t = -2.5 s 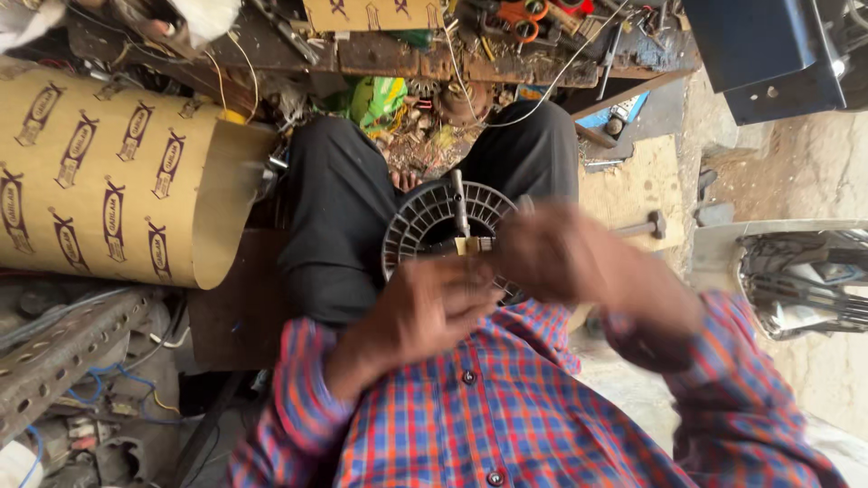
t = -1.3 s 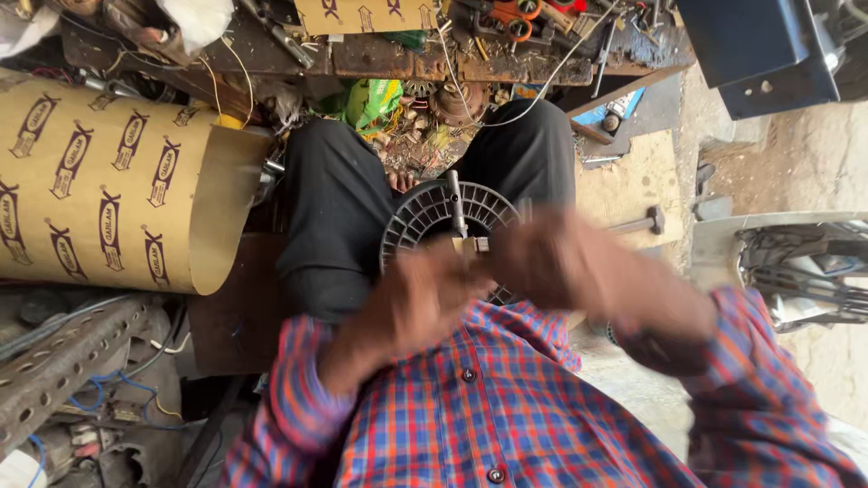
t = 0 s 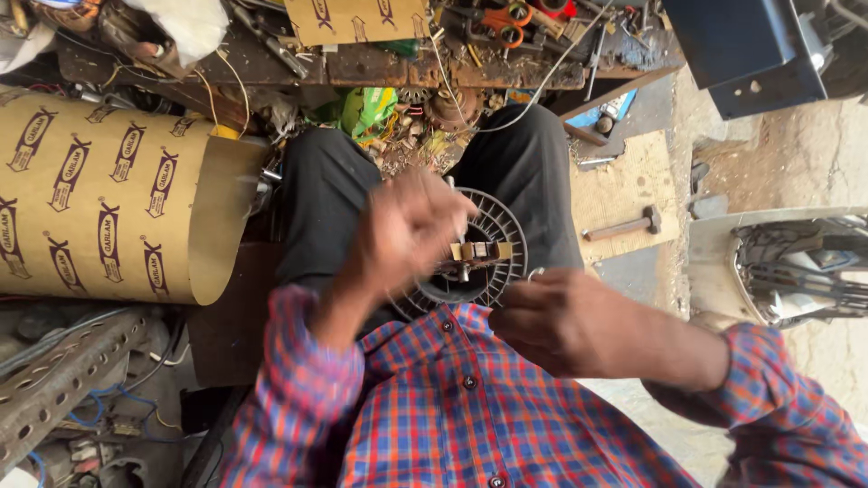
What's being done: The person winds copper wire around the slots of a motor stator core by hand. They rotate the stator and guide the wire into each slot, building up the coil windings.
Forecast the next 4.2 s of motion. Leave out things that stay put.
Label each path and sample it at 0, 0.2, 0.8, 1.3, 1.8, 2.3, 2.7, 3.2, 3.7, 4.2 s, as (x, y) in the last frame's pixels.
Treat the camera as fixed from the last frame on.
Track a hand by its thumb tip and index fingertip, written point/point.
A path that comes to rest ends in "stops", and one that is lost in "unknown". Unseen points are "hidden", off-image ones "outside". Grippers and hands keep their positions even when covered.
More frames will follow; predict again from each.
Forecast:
thin copper wire: (491, 282) (490, 280) (488, 276) (487, 272) (466, 222) (492, 240) (484, 220) (484, 257) (486, 266) (487, 276)
left hand: (471, 235)/(474, 227) (457, 278)/(455, 272) (475, 303)/(476, 290) (476, 214)/(474, 205) (463, 278)/(452, 275) (458, 209)/(450, 202) (464, 197)/(457, 192) (462, 221)/(462, 211) (467, 296)/(469, 290) (461, 284)/(458, 273)
right hand: (520, 336)/(509, 320) (477, 227)/(475, 216) (490, 263)/(478, 246) (504, 325)/(513, 312) (474, 206)/(476, 197) (518, 230)/(517, 223) (497, 203)/(495, 194) (487, 307)/(493, 296) (508, 309)/(497, 271) (493, 304)/(486, 285)

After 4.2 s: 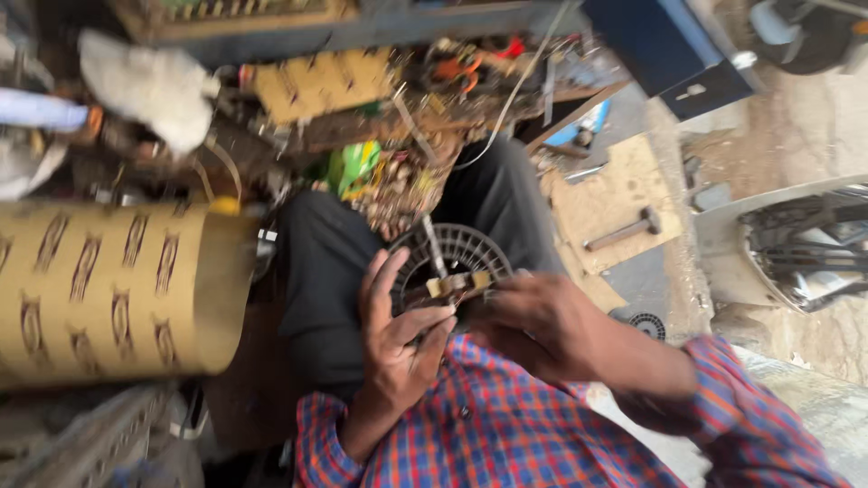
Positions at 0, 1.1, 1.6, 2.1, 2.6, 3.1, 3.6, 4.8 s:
thin copper wire: (468, 309) (473, 311) (460, 233) (470, 267) (482, 306) (465, 280) (449, 256) (480, 313)
left hand: (451, 318)/(445, 309) (431, 257)/(427, 251) (425, 273)/(423, 278) (461, 323)/(452, 320) (467, 262)/(460, 252) (472, 247)/(456, 241) (453, 319)/(445, 315) (443, 275)/(443, 268)
right hand: (477, 335)/(468, 318) (492, 371)/(501, 362) (481, 205)/(470, 199) (469, 317)/(458, 304) (517, 340)/(517, 336) (504, 199)/(510, 189) (465, 235)/(459, 231) (495, 379)/(500, 374)

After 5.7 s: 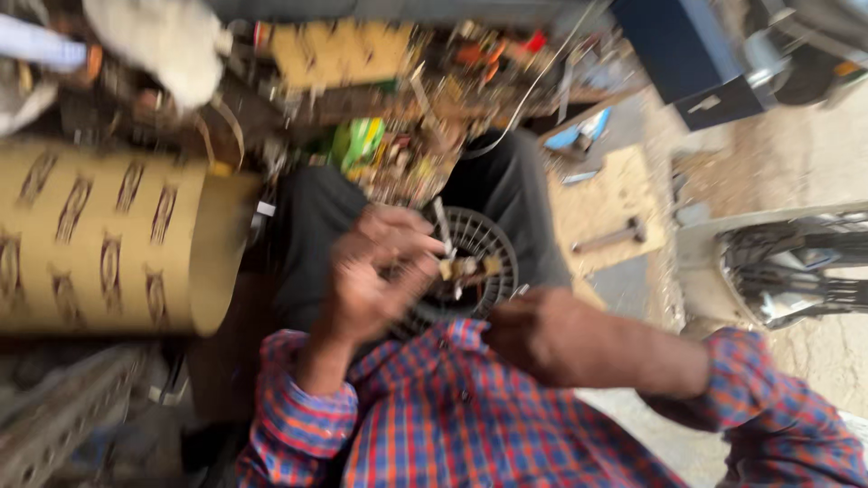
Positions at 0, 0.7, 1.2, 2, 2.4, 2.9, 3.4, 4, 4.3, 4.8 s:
thin copper wire: hidden (499, 240) hidden hidden hidden (500, 227) (478, 232) (458, 236) (457, 250) (490, 246)
left hand: (430, 266)/(430, 254) (481, 236)/(468, 224) (448, 286)/(441, 289) (488, 239)/(476, 226) (456, 319)/(454, 315) (496, 260)/(505, 255) (453, 233)/(453, 227) (447, 292)/(444, 281) (459, 286)/(461, 271) (472, 228)/(454, 219)
right hand: (513, 371)/(519, 355) (522, 227)/(516, 218) (483, 216)/(478, 204) (512, 212)/(510, 207) (465, 243)/(450, 235) (526, 222)/(525, 212) (508, 382)/(481, 372) (462, 219)/(459, 214) (448, 226)/(448, 217) (504, 229)/(503, 226)

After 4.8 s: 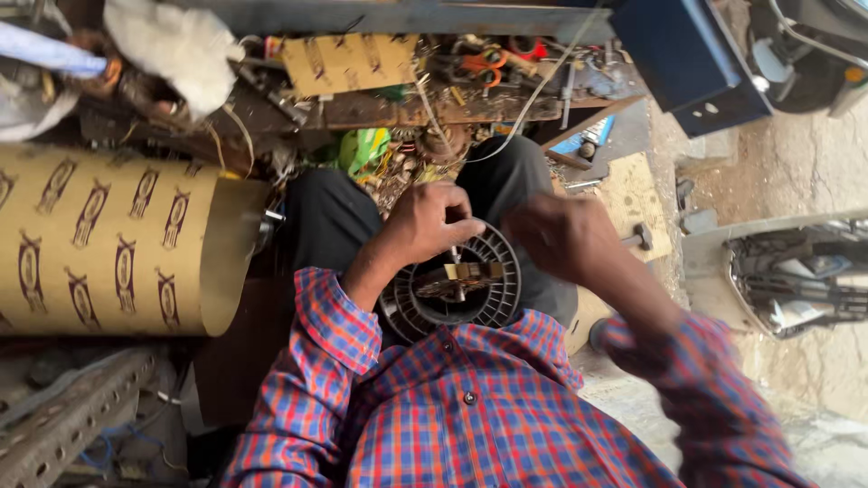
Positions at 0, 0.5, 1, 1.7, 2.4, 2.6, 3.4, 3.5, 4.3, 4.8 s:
thin copper wire: (495, 248) (458, 251) hidden hidden hidden hidden (492, 269) (485, 306) (504, 245) (514, 213)
left hand: (477, 231)/(459, 223) (456, 300)/(449, 296) (473, 297)/(468, 284) (469, 306)/(465, 294) (463, 314)/(462, 307) (470, 244)/(457, 243) (485, 237)/(475, 224) (479, 233)/(470, 227) (479, 311)/(479, 298) (499, 229)/(474, 220)
right hand: (509, 232)/(508, 228) (471, 246)/(466, 235) (498, 328)/(477, 309) (497, 285)/(476, 273) (475, 261)/(482, 255) (506, 202)/(503, 195) (520, 268)/(513, 266) (509, 346)/(517, 338) (494, 326)/(468, 306) (543, 193)/(545, 185)

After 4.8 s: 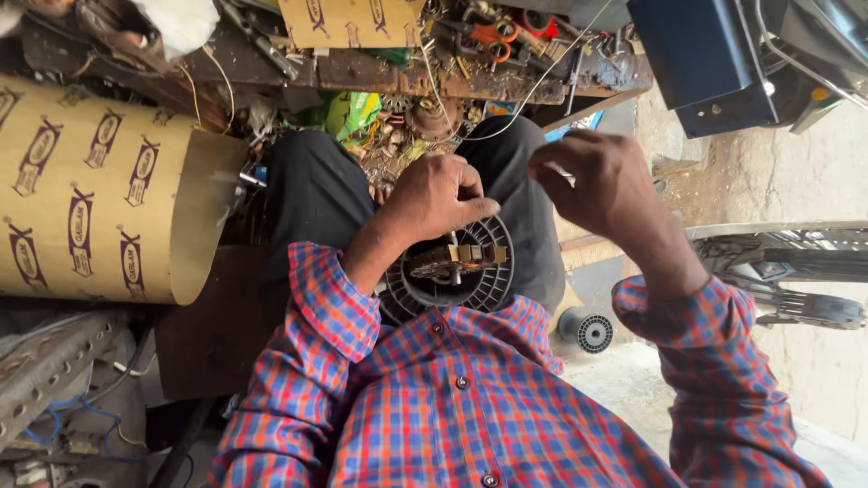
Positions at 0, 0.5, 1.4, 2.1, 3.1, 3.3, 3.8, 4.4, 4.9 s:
thin copper wire: (514, 198) (465, 282) (489, 263) hidden (483, 260) (479, 265) (499, 228) hidden hidden
left hand: (498, 214)/(472, 202) (473, 298)/(464, 293) (469, 213)/(463, 204) (488, 221)/(470, 211) (457, 209)/(445, 206) (449, 214)/(433, 211) (456, 220)/(437, 215) (449, 300)/(448, 292) (475, 235)/(473, 225)
right hand: (545, 180)/(548, 172) (483, 306)/(458, 291) (513, 290)/(497, 286) (505, 189)/(504, 183) (500, 268)/(495, 262) (499, 287)/(499, 277) (527, 205)/(532, 199) (462, 238)/(460, 227) (500, 349)/(490, 327)

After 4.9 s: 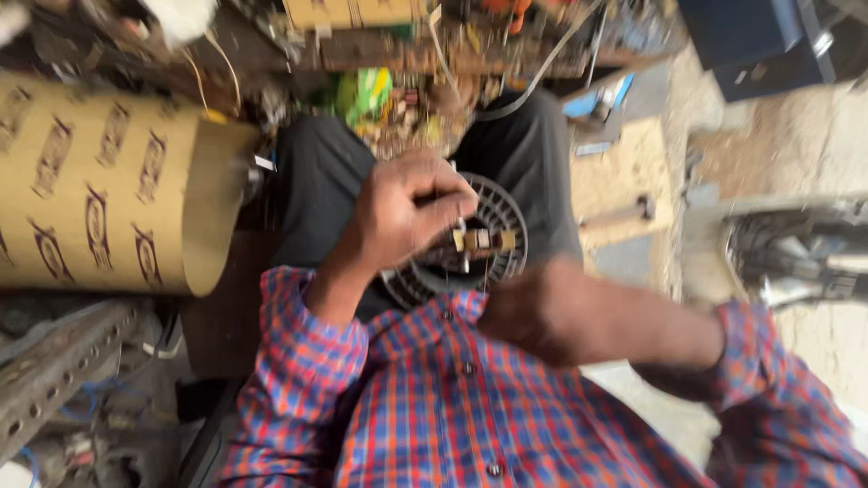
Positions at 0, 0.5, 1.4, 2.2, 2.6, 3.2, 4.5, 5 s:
thin copper wire: hidden (496, 245) (494, 224) (469, 203) (505, 198) (500, 204) (518, 205) (480, 206)
left hand: (484, 222)/(482, 212) (499, 206)/(487, 189) (486, 281)/(485, 262) (465, 230)/(460, 218) (479, 238)/(477, 229) (474, 291)/(471, 278) (509, 208)/(494, 193) (457, 238)/(450, 234)
right hand: (511, 339)/(501, 317) (524, 251)/(507, 248) (516, 226)/(511, 216) (481, 193)/(483, 181) (529, 164)/(538, 154) (535, 188)/(536, 176) (536, 192)/(538, 181) (491, 176)/(487, 169)

